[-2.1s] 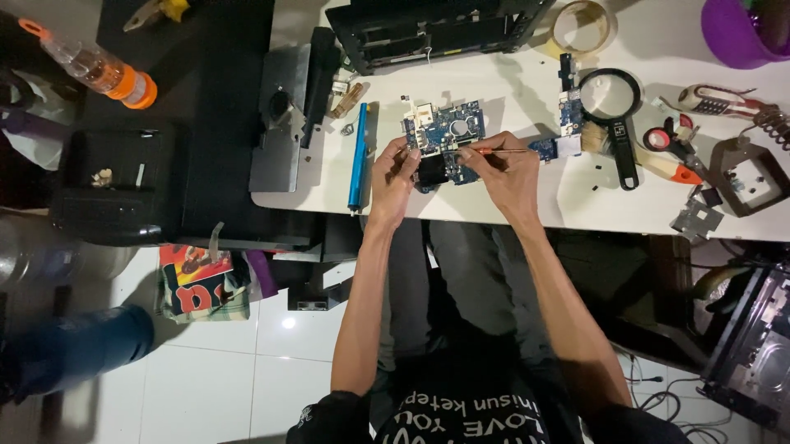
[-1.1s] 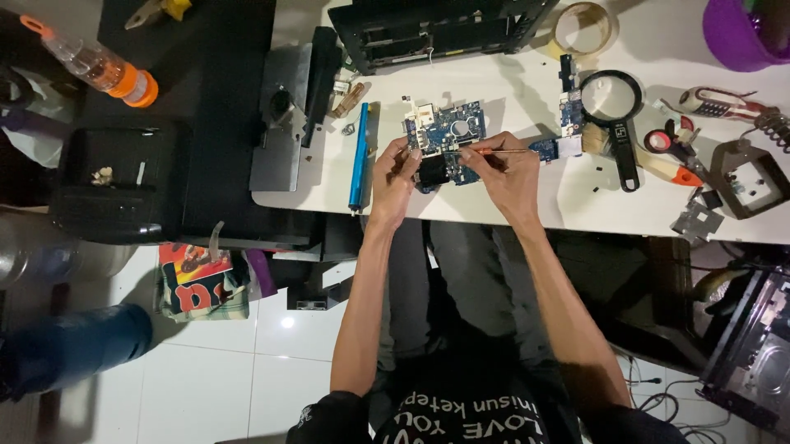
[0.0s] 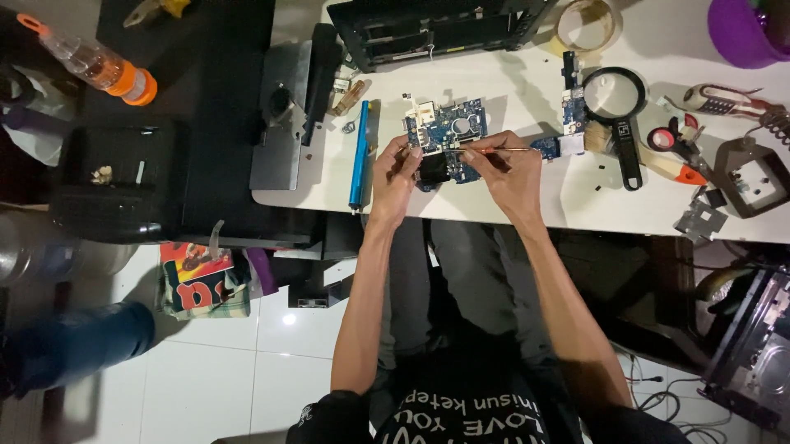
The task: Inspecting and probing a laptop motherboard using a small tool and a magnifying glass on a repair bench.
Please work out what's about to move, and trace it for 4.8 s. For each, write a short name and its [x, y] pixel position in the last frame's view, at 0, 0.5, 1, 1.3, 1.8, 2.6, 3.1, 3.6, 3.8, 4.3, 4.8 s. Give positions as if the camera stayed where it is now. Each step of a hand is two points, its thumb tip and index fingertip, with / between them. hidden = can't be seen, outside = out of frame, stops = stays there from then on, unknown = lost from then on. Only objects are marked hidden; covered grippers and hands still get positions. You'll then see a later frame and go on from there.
black magnifying glass: [618, 113] [618, 113] [618, 113] [618, 113] [618, 113] [618, 113] [618, 113] [618, 113] [618, 113] [618, 113] [647, 106]
right hand: [465, 151]/[470, 146] [466, 151]/[466, 149] [465, 149]/[471, 144] [468, 149]/[470, 145] [462, 151]/[466, 145] [462, 149]/[467, 144] [464, 149]/[470, 145] [464, 148]/[472, 145] [468, 149]/[468, 149] [613, 144]/[653, 130] [649, 140]/[664, 140]

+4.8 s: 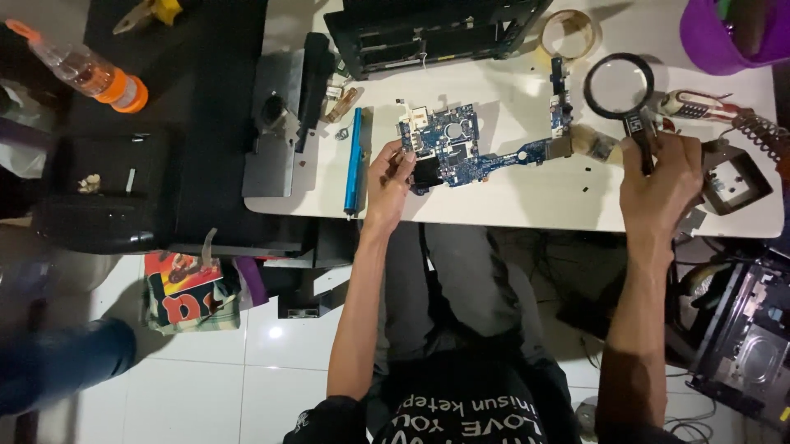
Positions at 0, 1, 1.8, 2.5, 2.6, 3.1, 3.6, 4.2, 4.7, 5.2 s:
black magnifying glass: [628, 109] [467, 191] [465, 190] [464, 190] [464, 190] [465, 189] [467, 188] stops
right hand: [631, 141]/[645, 141] [502, 203]/[509, 187] [498, 206]/[507, 188] [501, 205]/[506, 187] [502, 204]/[506, 188] [500, 203]/[506, 186] [500, 203]/[507, 186] stops

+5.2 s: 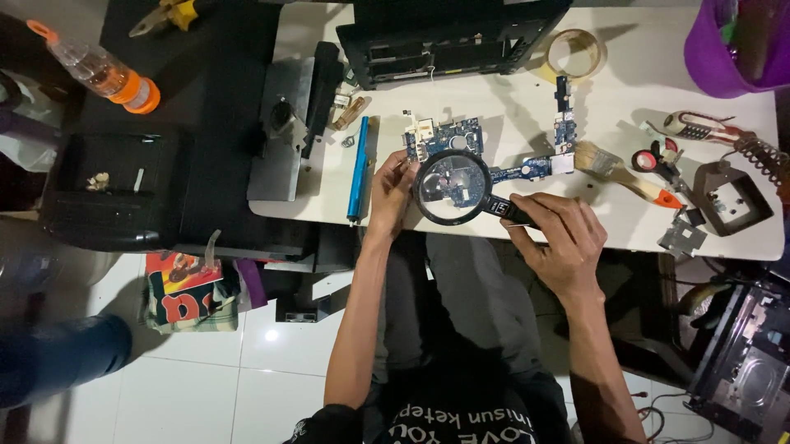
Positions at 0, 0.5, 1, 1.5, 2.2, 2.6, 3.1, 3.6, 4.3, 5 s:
black magnifying glass: [472, 196] [474, 194] [472, 192] [470, 189] [470, 187] [468, 187] [469, 186] [468, 187] [469, 187] [492, 178]
right hand: [507, 212]/[513, 196] [507, 210]/[514, 196] [507, 207]/[512, 192] [505, 204]/[510, 188] [504, 205]/[510, 188] [502, 205]/[508, 189] [502, 204]/[508, 186] [502, 204]/[508, 185] [503, 205]/[510, 187] [521, 201]/[533, 184]

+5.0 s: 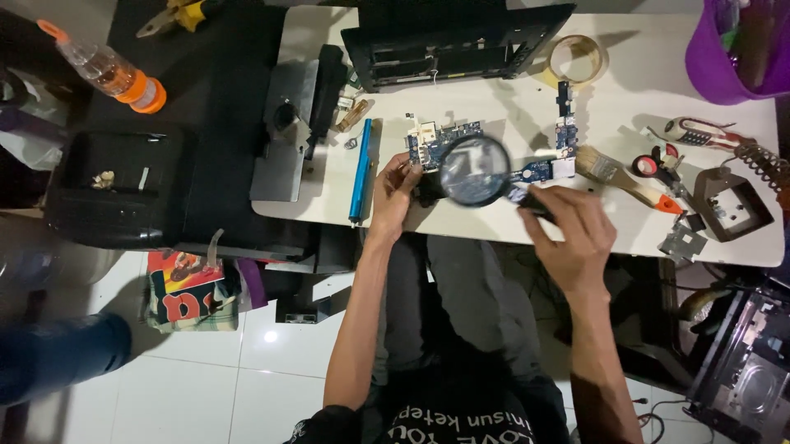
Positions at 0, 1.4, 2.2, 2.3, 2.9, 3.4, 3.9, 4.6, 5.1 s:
thin metal probe tool with orange grip: [662, 137] [520, 162] [503, 137] stops
black magnifying glass: [494, 181] [624, 144] stops
right hand: [522, 204]/[534, 188] [540, 151]/[508, 153] [478, 137]/[484, 134] stops

